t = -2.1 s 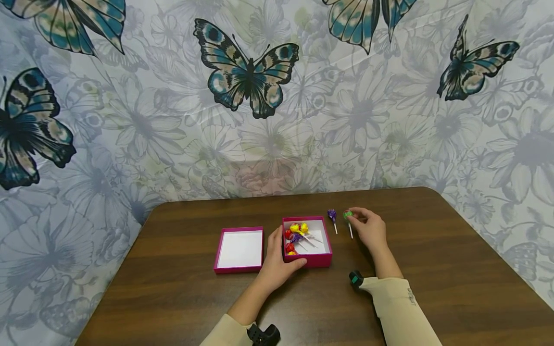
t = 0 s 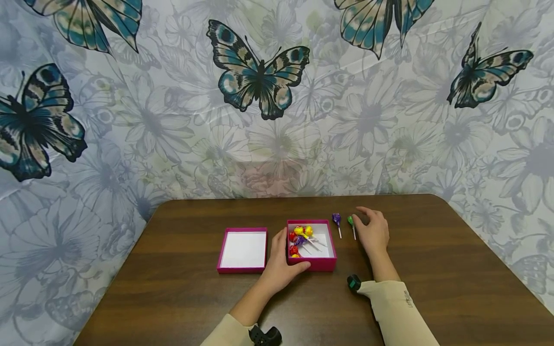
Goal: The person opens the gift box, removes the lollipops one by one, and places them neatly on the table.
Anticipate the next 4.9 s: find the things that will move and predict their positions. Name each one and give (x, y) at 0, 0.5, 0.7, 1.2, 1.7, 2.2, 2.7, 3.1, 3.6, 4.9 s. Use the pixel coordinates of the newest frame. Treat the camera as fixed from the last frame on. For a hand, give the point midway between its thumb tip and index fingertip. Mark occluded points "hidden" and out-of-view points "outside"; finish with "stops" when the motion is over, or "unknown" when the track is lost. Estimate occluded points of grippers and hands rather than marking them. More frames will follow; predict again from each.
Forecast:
yellow lollipop: (295, 256) (295, 256) (295, 256) (295, 256) (295, 256) (295, 256) (297, 256) (297, 256) (298, 253) (342, 198)
right hand: (357, 212) (348, 206) (340, 207) (310, 225) (298, 248) (297, 255) (298, 257) (297, 257) (297, 254) (343, 198)

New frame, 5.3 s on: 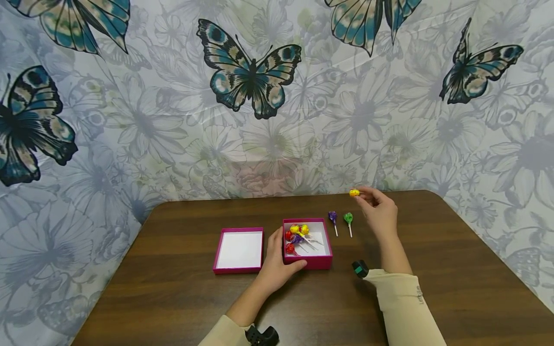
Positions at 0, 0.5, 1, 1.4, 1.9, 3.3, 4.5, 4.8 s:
yellow lollipop: (356, 193) (367, 203) (364, 213) (362, 216) stops
right hand: (358, 193) (370, 203) (367, 213) (365, 216) (364, 216) (361, 193) (301, 219) (297, 225)

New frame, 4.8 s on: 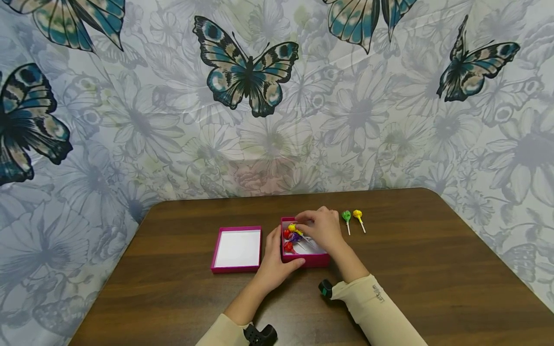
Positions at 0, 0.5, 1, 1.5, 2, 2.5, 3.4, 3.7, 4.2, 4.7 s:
yellow lollipop: (303, 229) (302, 229) (302, 230) (303, 227) (303, 224) (305, 213) (341, 192) (358, 188) (371, 197) (373, 209)
right hand: (295, 224) (293, 227) (301, 225) (302, 228) (301, 225) (305, 214) (341, 190) (359, 187) (373, 195) (376, 206)

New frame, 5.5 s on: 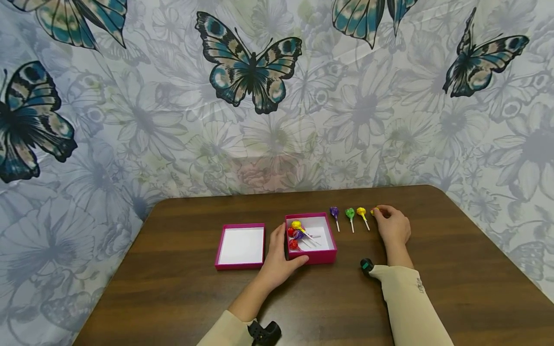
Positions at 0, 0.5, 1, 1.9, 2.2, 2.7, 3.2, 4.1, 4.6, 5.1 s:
right hand: (378, 208) (381, 207) (384, 203) (368, 184) (351, 185) (326, 195) (309, 210) (298, 224) stops

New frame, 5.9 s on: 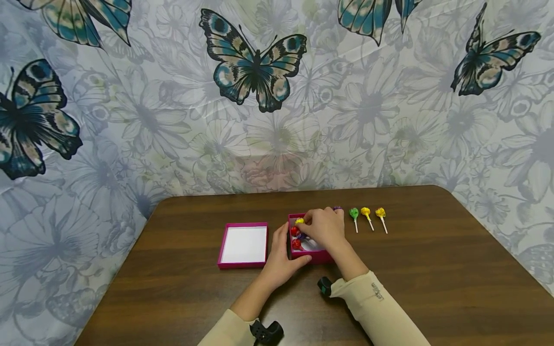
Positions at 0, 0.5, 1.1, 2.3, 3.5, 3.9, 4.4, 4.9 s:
yellow lollipop: (300, 222) (304, 210) (323, 195) (390, 184) (395, 209) stops
right hand: (300, 225) (303, 212) (320, 193) (392, 183) (399, 209) stops

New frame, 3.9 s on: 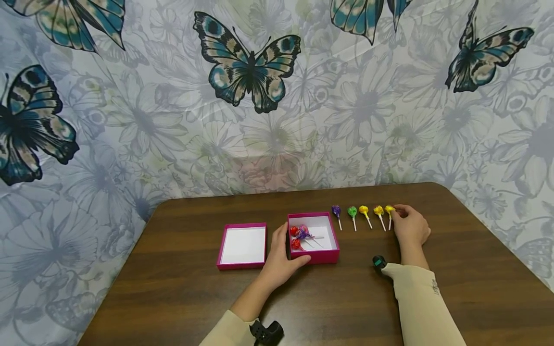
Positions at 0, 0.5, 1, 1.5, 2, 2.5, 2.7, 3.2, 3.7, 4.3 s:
right hand: (397, 209) (395, 208) (396, 209) (397, 208) (401, 198) (395, 185) (389, 180) (369, 177) (342, 189) (314, 214)

